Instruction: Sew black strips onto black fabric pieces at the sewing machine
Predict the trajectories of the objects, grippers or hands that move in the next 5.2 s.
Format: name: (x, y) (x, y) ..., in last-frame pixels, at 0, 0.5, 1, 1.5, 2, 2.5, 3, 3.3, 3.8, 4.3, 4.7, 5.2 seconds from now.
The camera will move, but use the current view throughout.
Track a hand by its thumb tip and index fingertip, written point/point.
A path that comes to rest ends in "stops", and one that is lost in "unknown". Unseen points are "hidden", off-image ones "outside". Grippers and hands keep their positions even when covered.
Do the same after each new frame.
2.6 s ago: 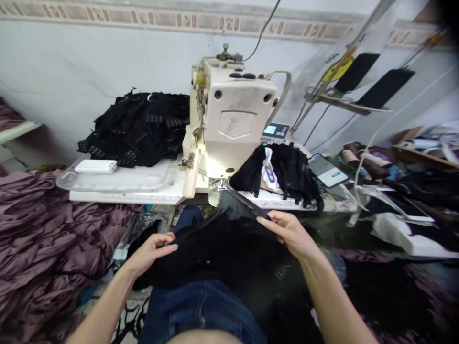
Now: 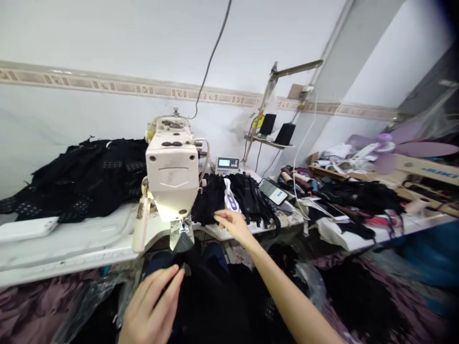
black studded fabric piece: (204, 296) (191, 294) (186, 303) (190, 315) (190, 315) (190, 315) (190, 303) (187, 299) (181, 306) (186, 314) (184, 314) (179, 315)
narrow black strip: hidden (206, 194) (218, 251) (214, 302) (202, 290) (208, 302) (199, 273) (197, 275) (187, 245) (195, 255) (191, 255) (190, 255)
left hand: (170, 289)/(183, 274) (174, 323)/(189, 309) (205, 313)/(208, 276) (215, 322)/outside (195, 286)/(204, 290) (209, 316)/(212, 334) (189, 261)/(186, 245) (190, 264)/(188, 247) (181, 265)/(191, 249) (180, 259)/(195, 244) (177, 257)/(190, 241) (172, 260)/(186, 240)
right hand: (214, 215)/(214, 216) (201, 190)/(207, 196) (218, 247)/(219, 239) (211, 285)/(216, 288) (206, 292)/(209, 299) (205, 297)/(206, 285) outside/(198, 338) (184, 330)/(194, 326) (181, 235)/(187, 237) (195, 256)/(195, 264) (191, 249)/(190, 257) (196, 249)/(193, 253)

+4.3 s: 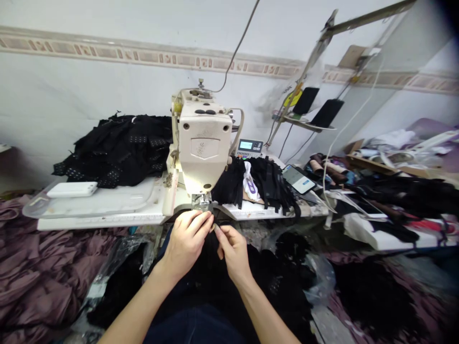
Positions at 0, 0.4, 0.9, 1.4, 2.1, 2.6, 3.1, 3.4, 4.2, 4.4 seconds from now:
black studded fabric piece: (212, 269) (211, 269) (206, 269) (203, 270) (204, 273) (213, 267) (215, 268) (207, 262) (188, 268) (196, 274)
narrow black strip: (214, 226) (211, 226) (210, 225) (202, 222) (210, 226) (209, 210) (209, 209) (210, 205) hidden hidden
left hand: (201, 228)/(216, 217) (198, 226)/(210, 213) (194, 227)/(207, 212) (198, 221)/(194, 231) (207, 238)/(212, 238) (204, 236)/(208, 220) (205, 229)/(206, 213) (185, 235)/(188, 224) (173, 229)/(178, 220) (191, 244)/(196, 234)
right hand: (215, 227)/(213, 234) (212, 221)/(209, 227) (216, 221)/(211, 224) (200, 235)/(209, 243) (211, 212)/(213, 214) (209, 196)/(208, 195) (206, 190)/(206, 190) (217, 200)/(216, 208) (200, 285)/(211, 284) (214, 275)/(211, 266)

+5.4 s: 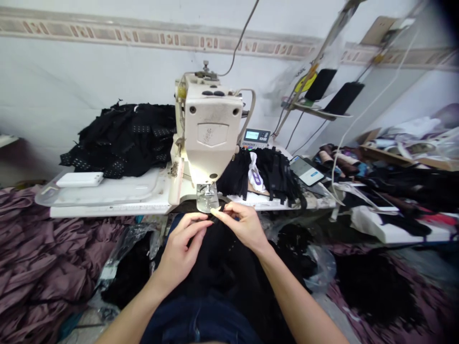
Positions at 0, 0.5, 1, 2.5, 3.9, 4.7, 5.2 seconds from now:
black studded fabric piece: (219, 258) (213, 252) (221, 256) (211, 255) (289, 335) (289, 335) hidden
left hand: (203, 231)/(215, 225) (204, 225)/(216, 213) (214, 228)/(217, 214) (178, 235)/(181, 233) (211, 259)/(214, 255) (202, 294)/(201, 285) (227, 261)/(224, 261)
right hand: (213, 212)/(220, 221) (211, 202)/(212, 206) (220, 211)/(213, 201) (232, 256)/(235, 254) (241, 251)/(244, 247) (248, 284)/(251, 271) (230, 258)/(230, 254)

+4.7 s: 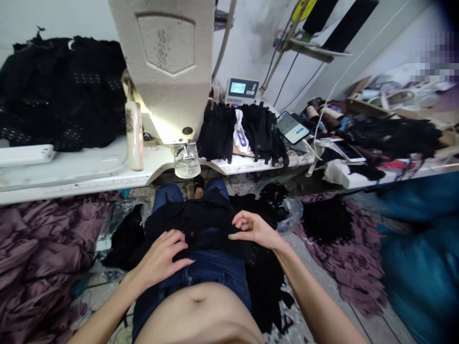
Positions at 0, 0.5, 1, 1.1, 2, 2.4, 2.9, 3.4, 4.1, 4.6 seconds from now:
black studded fabric piece: (204, 229) (200, 231) (203, 225) (203, 224) (201, 229) (200, 216) (186, 206) (198, 212) (205, 209) (205, 207)
left hand: (190, 252)/(189, 246) (211, 223)/(209, 222) (201, 206)/(200, 209) (200, 205)/(200, 209) (227, 236)/(225, 219) (186, 209)/(196, 204) (158, 185)/(168, 175) (188, 192)/(196, 177) (196, 190)/(196, 173) (195, 184)/(195, 167)
right hand: (232, 238)/(234, 227) (213, 219)/(214, 216) (201, 203)/(199, 198) (201, 199)/(200, 199) (209, 213)/(211, 214) (187, 190)/(193, 191) (180, 163)/(185, 167) (191, 174)/(182, 169) (206, 170)/(208, 179) (203, 176)/(208, 183)

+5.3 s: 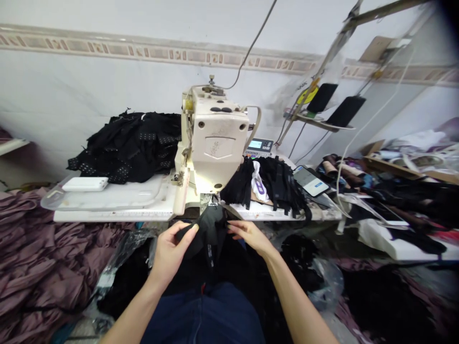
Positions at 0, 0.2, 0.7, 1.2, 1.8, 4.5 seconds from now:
black studded fabric piece: (212, 248) (218, 252) (225, 273) (229, 283) (219, 259) (219, 256)
left hand: (196, 229)/(197, 233) (210, 251)/(212, 258) (223, 254)/(225, 256) (218, 252)/(216, 264) (215, 235)/(219, 217) (213, 282)/(226, 269)
right hand: (229, 226)/(226, 226) (235, 220)/(230, 225) (232, 261)/(226, 240) (224, 238)/(229, 247) (218, 202)/(223, 204) (299, 194)/(288, 182)

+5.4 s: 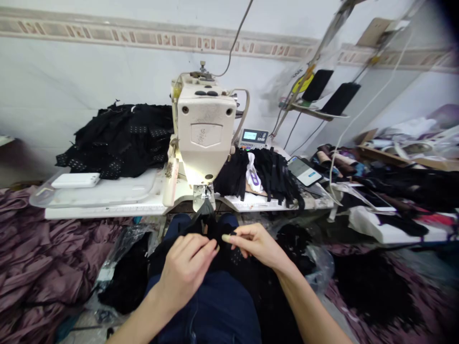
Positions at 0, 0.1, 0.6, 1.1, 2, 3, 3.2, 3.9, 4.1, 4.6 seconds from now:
black studded fabric piece: (215, 253) (213, 251) (213, 247) (214, 246) (215, 250) (205, 243) (209, 250) (216, 251) (217, 250) (211, 248)
narrow black strip: (220, 242) (217, 232) (214, 224) (209, 205) (212, 217) (206, 208) (203, 221) (209, 202) stops
left hand: (212, 252)/(221, 242) (205, 234)/(216, 218) (209, 224)/(210, 211) (203, 221)/(211, 211) (210, 219)/(211, 202) (199, 214)/(197, 222) (202, 231)/(202, 213) (207, 227)/(211, 212) (210, 220)/(210, 205) (196, 223)/(202, 208)
right hand: (224, 238)/(231, 250) (219, 253)/(228, 258) (208, 247)/(216, 249) (204, 200)/(212, 203) (214, 214)/(212, 226) (204, 220)/(211, 210) (212, 218)/(212, 214) (211, 189)/(211, 190) (209, 185)/(208, 185) (218, 187)/(216, 192)

